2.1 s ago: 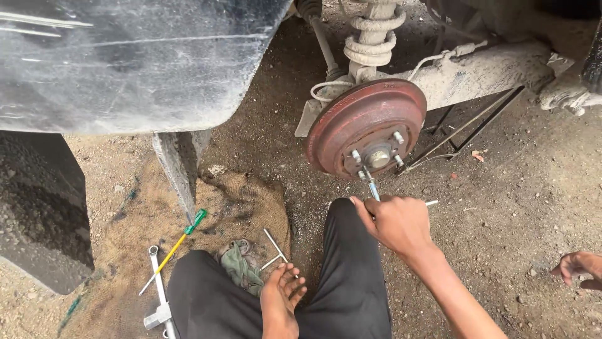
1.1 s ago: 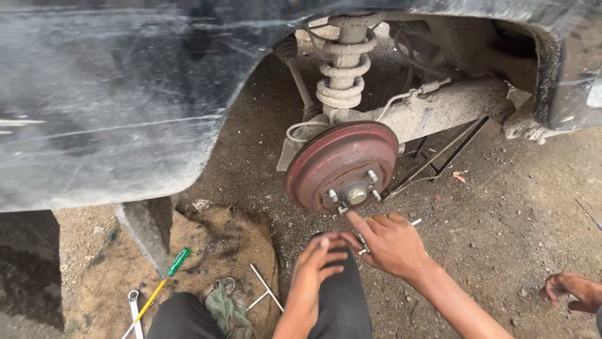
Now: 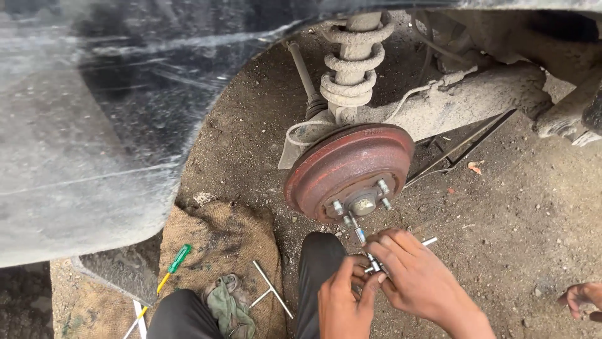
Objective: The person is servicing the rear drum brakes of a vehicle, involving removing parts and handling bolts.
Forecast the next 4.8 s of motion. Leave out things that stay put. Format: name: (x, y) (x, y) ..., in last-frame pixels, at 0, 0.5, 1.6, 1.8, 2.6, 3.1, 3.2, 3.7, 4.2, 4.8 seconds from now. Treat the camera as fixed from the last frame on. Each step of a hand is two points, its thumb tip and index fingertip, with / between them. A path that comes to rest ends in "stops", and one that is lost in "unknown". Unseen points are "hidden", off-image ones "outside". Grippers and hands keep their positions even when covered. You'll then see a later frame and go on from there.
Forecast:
short T-handle socket wrench with blue band: (368, 251) (370, 250) (366, 247) (366, 249) (367, 254) (371, 254) (371, 256) (364, 276) (359, 264) (379, 297)
small steel bolt: (353, 219) (354, 218) (351, 218) (353, 220) (357, 228) (357, 226) (357, 227) hidden hidden (343, 203)
left hand: (377, 272)/(366, 263) (378, 276)/(376, 266) (374, 282)/(371, 276) (348, 291)/(339, 269) (367, 235)/(387, 224) (369, 228)/(390, 228) (369, 230)/(385, 229) (367, 235)/(370, 239) (370, 253)/(363, 274) (389, 267)/(385, 264)
right hand: (381, 275)/(372, 245) (391, 256)/(391, 247) (356, 266)/(365, 259) (373, 299)/(380, 273) (382, 280)/(382, 274) (381, 282)/(393, 273) (379, 284)/(388, 276) (368, 290)/(370, 281) (373, 279)/(368, 267) (364, 301)/(368, 293)

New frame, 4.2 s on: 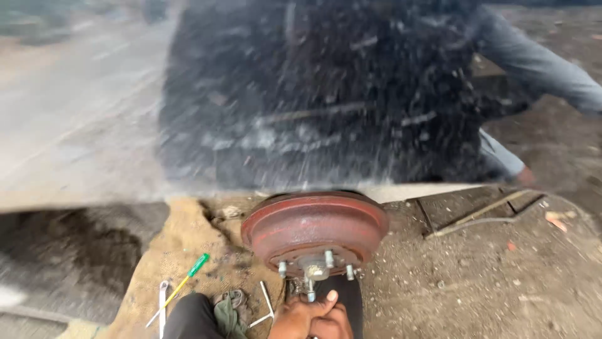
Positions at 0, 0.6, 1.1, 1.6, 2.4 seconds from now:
short T-handle socket wrench with blue band: (311, 300) outside outside outside outside
left hand: (334, 291)/(325, 310) (310, 321)/(310, 317) outside outside outside
right hand: (309, 323)/(308, 310) outside/(293, 337) (201, 321)/(209, 308) (231, 316)/(233, 311) outside

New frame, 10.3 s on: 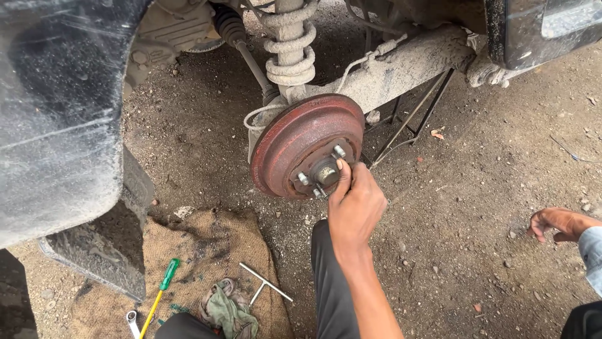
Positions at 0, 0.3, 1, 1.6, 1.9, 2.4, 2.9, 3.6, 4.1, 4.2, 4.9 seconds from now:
short T-handle socket wrench with blue band: hidden hidden hidden hidden hidden (358, 258) (338, 201) (343, 181) (346, 186) (348, 188) (356, 169)
right hand: (345, 160)/(349, 176) (350, 158)/(345, 172) (349, 172)/(352, 186) (345, 169)/(352, 191) (309, 292)/(316, 281) (354, 276)/(351, 248) (352, 201)/(340, 165) (349, 181)/(355, 167) (372, 187)/(385, 175) (359, 193)/(384, 166) (363, 176)/(366, 176)

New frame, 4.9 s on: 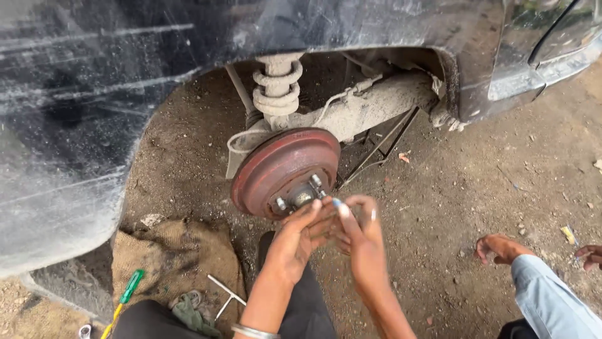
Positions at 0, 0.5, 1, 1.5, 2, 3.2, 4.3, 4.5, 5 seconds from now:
short T-handle socket wrench with blue band: (339, 207) (324, 232) (328, 212) (336, 207) (335, 227) (331, 210) (349, 231) (334, 226) (328, 208)
small steel bolt: (319, 190) (317, 195) (315, 195) (322, 188) (326, 200) (319, 191) (331, 199) (320, 200) (317, 191)
left hand: (317, 206)/(330, 210) (307, 215)/(326, 205) (309, 246)/(320, 228) (280, 260)/(287, 248) (260, 266)/(267, 265) (270, 286)/(278, 290) (272, 278)/(276, 280) (277, 248)/(271, 242) (254, 202)/(233, 188)
right hand: (345, 216)/(348, 215) (332, 231)/(330, 216) (331, 227)/(331, 217) (328, 202)/(337, 217) (308, 235)/(334, 225) (337, 224)/(353, 227) (335, 221)/(344, 245) (312, 228)/(334, 236) (328, 225)/(353, 224)

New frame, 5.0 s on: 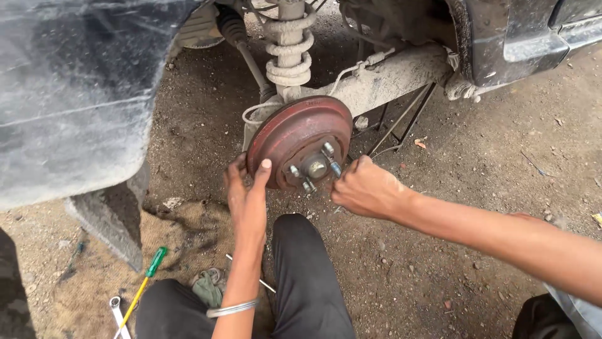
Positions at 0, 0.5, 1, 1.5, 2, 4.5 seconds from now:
short T-handle socket wrench with blue band: (339, 173) (337, 167) (336, 188) (365, 178) (344, 171) (342, 165)
small steel bolt: (327, 156) (327, 154) (331, 152) (337, 150) (334, 155) (333, 144)
left hand: (267, 162)/(246, 153) (274, 164)/(247, 155) (282, 166)/(245, 157) (289, 182)/(257, 166) (319, 217)/(301, 210) (452, 171)/(437, 166)
right hand: (338, 190)/(363, 188) (346, 184)/(366, 186) (316, 165)/(332, 185) (341, 180)/(371, 193) (330, 182)/(360, 185) (344, 224)/(351, 217)

